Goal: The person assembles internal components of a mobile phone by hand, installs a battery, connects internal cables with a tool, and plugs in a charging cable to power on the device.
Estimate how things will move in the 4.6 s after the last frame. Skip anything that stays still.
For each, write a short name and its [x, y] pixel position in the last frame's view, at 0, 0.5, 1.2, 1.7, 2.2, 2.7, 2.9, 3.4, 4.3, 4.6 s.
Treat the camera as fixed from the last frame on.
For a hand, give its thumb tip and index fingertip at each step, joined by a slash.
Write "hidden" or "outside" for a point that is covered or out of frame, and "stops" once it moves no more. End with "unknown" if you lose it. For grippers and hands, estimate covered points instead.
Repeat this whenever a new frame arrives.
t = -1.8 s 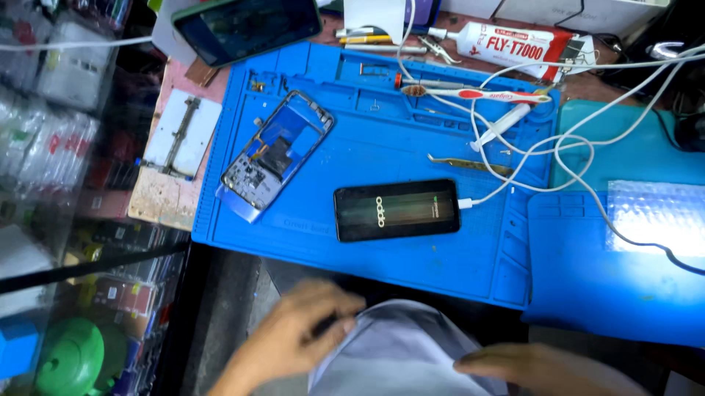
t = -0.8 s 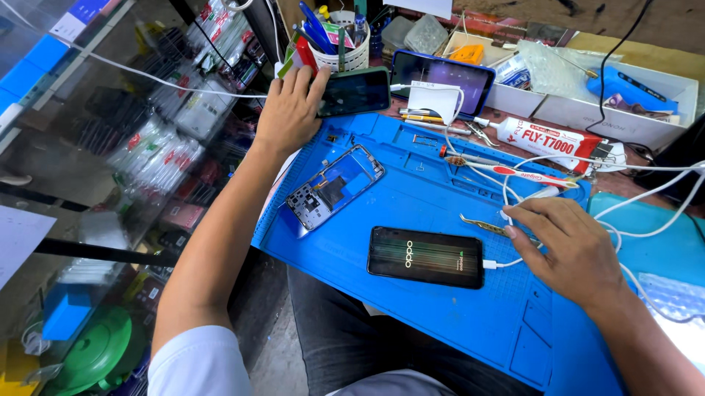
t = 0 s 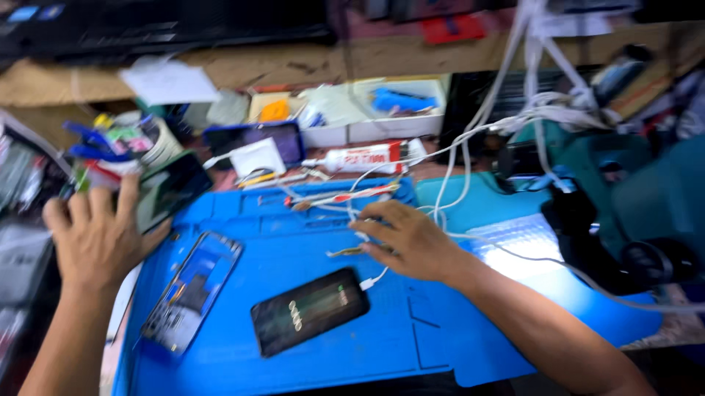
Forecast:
blue phone with purple screen: [256, 145] [256, 145] [256, 145] [256, 145] [264, 157] [278, 145] [300, 144] [331, 147] [427, 159] [467, 138]
small white paper slip: [257, 158] [257, 158] [257, 158] [257, 158] [284, 174] [308, 178] [320, 180] [357, 187] [386, 256] [386, 256]
left hand: [170, 226]/[137, 172] [176, 214]/[148, 164] [182, 222]/[149, 168] [193, 213]/[162, 167] [295, 151]/[287, 124] [299, 155]/[306, 148] [296, 175]/[304, 164] [297, 146]/[280, 152] [424, 172]/[418, 169] [477, 144]/[442, 147]
right hand: [366, 247]/[355, 225] [374, 253]/[362, 228] [375, 253]/[364, 226] [376, 249]/[365, 221] [375, 251]/[365, 223] [374, 242]/[366, 218] [374, 241]/[367, 217] [391, 214]/[397, 173] [477, 163]/[475, 146] [505, 170]/[491, 159]

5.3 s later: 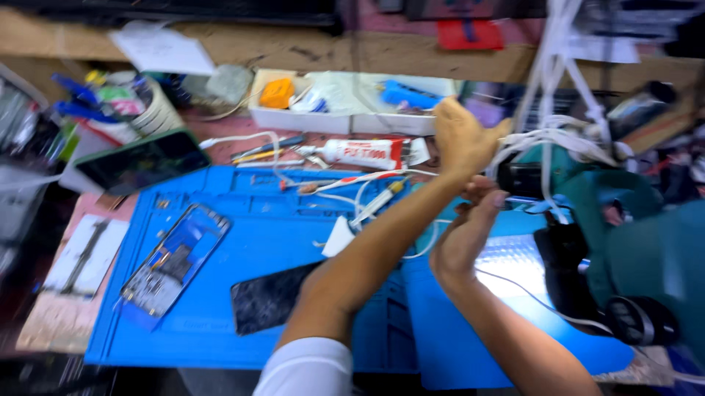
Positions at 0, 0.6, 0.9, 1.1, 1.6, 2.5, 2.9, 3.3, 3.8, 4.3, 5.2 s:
black OPPO phone with open back: [275, 299] [275, 299] [275, 299] [287, 290] [286, 300] [268, 321] [276, 293] [217, 315] [244, 307] [261, 304] [283, 312]
blue phone with purple screen: [485, 110] [449, 149] stops
small white paper slip: [338, 238] [338, 238] [344, 246] [333, 230] [345, 203] stops
curved gold tweezers: [350, 233] [350, 233] [350, 233] [350, 233] [350, 233] [350, 233] [350, 233] [350, 233] [333, 225] [309, 237] [308, 250]
left hand: [511, 119]/[457, 95] [455, 150]/[447, 130] [288, 274]/[289, 238] [281, 324]/[274, 260] [276, 337]/[268, 276] [245, 363]/[233, 302] [248, 336]/[195, 283] [188, 326]/[260, 276] [208, 290]/[285, 274] [225, 281]/[296, 274] [259, 279]/[323, 288]
right hand: [505, 197]/[479, 181] [450, 227]/[455, 215] [367, 255]/[355, 244] [354, 265]/[331, 249] [306, 297]/[298, 265] [331, 336]/[313, 318] [323, 311]/[313, 294] [305, 283]/[297, 262] [332, 238]/[332, 229] [306, 246]/[304, 236] [309, 261]/[301, 247]

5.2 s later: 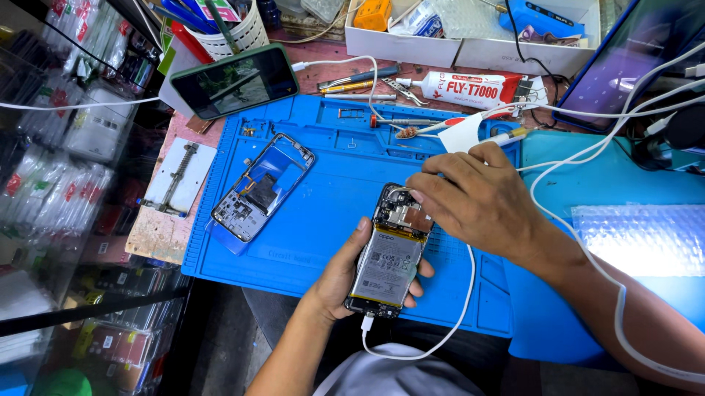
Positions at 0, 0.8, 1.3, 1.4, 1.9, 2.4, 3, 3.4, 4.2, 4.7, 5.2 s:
black OPPO phone with open back: [390, 251] [391, 252] [390, 253] [392, 257] [388, 255] [386, 252] [387, 253] [391, 256] [369, 241] stops
curved gold tweezers: [410, 190] [410, 193] [410, 193] [411, 196] [429, 184] [433, 188] [438, 192] [458, 205] [421, 182] [434, 190] [430, 181]
left hand: [359, 215]/[422, 232] [359, 216]/[423, 235] [360, 216]/[424, 240] [362, 218]/[424, 244] [355, 218]/[419, 237] [352, 215]/[415, 233] [355, 215]/[417, 235] [359, 217]/[422, 244] [328, 212]/[395, 221] [335, 215]/[403, 224] [333, 218]/[399, 223]
right hand: [418, 200]/[413, 184] [414, 199]/[414, 189] [413, 204]/[414, 191] [415, 206]/[417, 193] [431, 193]/[435, 181] [433, 198]/[437, 185] [433, 202]/[439, 191] [442, 219]/[442, 209] [420, 191]/[421, 179] [422, 198]/[423, 187] [424, 190]/[427, 178]

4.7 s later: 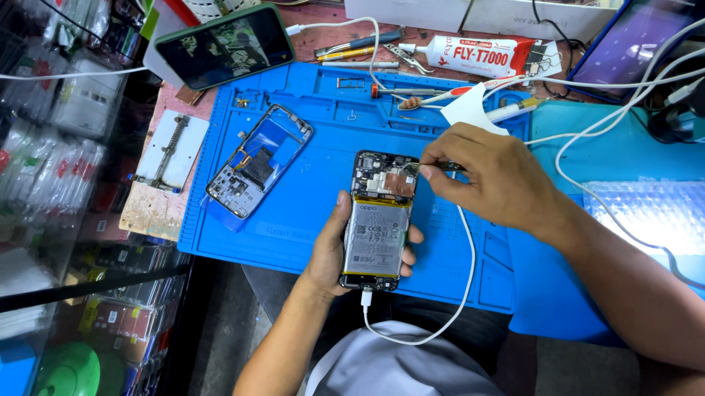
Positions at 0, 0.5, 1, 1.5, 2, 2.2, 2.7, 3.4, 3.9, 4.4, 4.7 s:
black OPPO phone with open back: [379, 221] [377, 219] [367, 150] [397, 120] [415, 151] [413, 144] [385, 61] [389, 89] [393, 85] [384, 80] [389, 102]
curved gold tweezers: [441, 166] [435, 157] [443, 145] [451, 133] [459, 120] stops
left hand: [336, 193]/[406, 202] [334, 195]/[403, 201] [402, 164]/[337, 127] [350, 101]/[427, 102] [382, 119]/[444, 140] [381, 106]/[447, 130] [338, 42]/[418, 63] [343, 72]/[425, 90] [346, 64]/[429, 90] [337, 58]/[425, 89] [350, 74]/[417, 104]
right hand: [428, 174]/[429, 163] [430, 165]/[433, 153] [421, 170]/[401, 144] [428, 159]/[418, 148] [500, 83]/[455, 65] [510, 78]/[461, 58] [423, 156]/[441, 84] [410, 175]/[440, 89] [413, 167]/[436, 87] [412, 163]/[430, 82] [402, 189]/[423, 112]

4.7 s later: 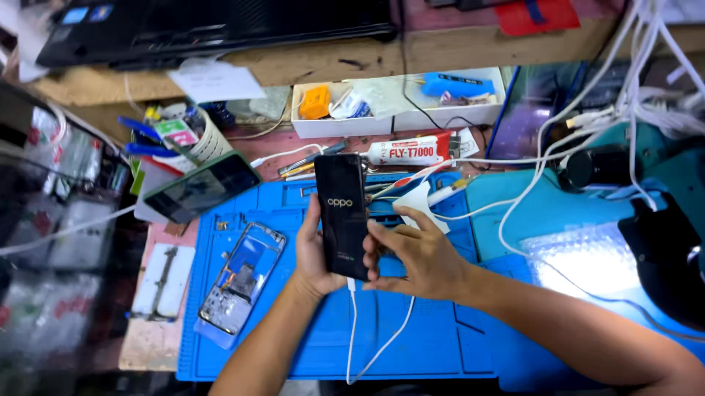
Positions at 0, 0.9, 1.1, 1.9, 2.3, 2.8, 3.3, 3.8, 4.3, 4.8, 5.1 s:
black OPPO phone with open back: [343, 217] [328, 206] [330, 206] [348, 202] [343, 198] [344, 189] [343, 190] [343, 193] [349, 202] [351, 200] [346, 204]
left hand: [307, 199]/[365, 216] [320, 194]/[340, 223] [316, 193]/[340, 219] [308, 196]/[377, 208] [307, 186]/[375, 196] [306, 179]/[373, 185] [306, 179]/[371, 184] [305, 182]/[371, 189] [307, 194]/[377, 205] stops
right hand: [369, 288]/[369, 227] [379, 275]/[372, 225] [378, 279]/[372, 228] [382, 262]/[384, 229] [379, 252]/[379, 214] [381, 251]/[381, 210] [380, 252]/[382, 211] [380, 253]/[382, 213] [381, 261]/[383, 225] [383, 260]/[382, 216] [381, 263]/[379, 221]

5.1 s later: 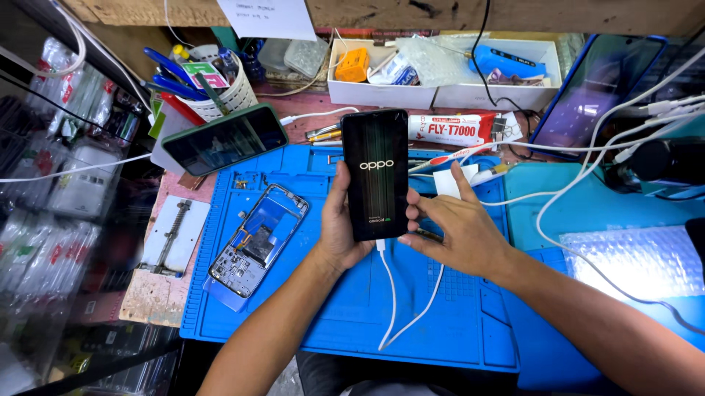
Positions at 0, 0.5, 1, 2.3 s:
black OPPO phone with open back: [376, 175] [353, 161] [327, 187] [351, 269]
white charging cable: [419, 316] [419, 316] [412, 329] [439, 357]
left hand: [333, 161]/[406, 180] [307, 153]/[384, 152] [277, 178]/[351, 173] [329, 264]/[350, 237]
right hand: [405, 243]/[408, 197] [406, 223]/[425, 212] [375, 272]/[388, 274] [370, 247]/[378, 251]

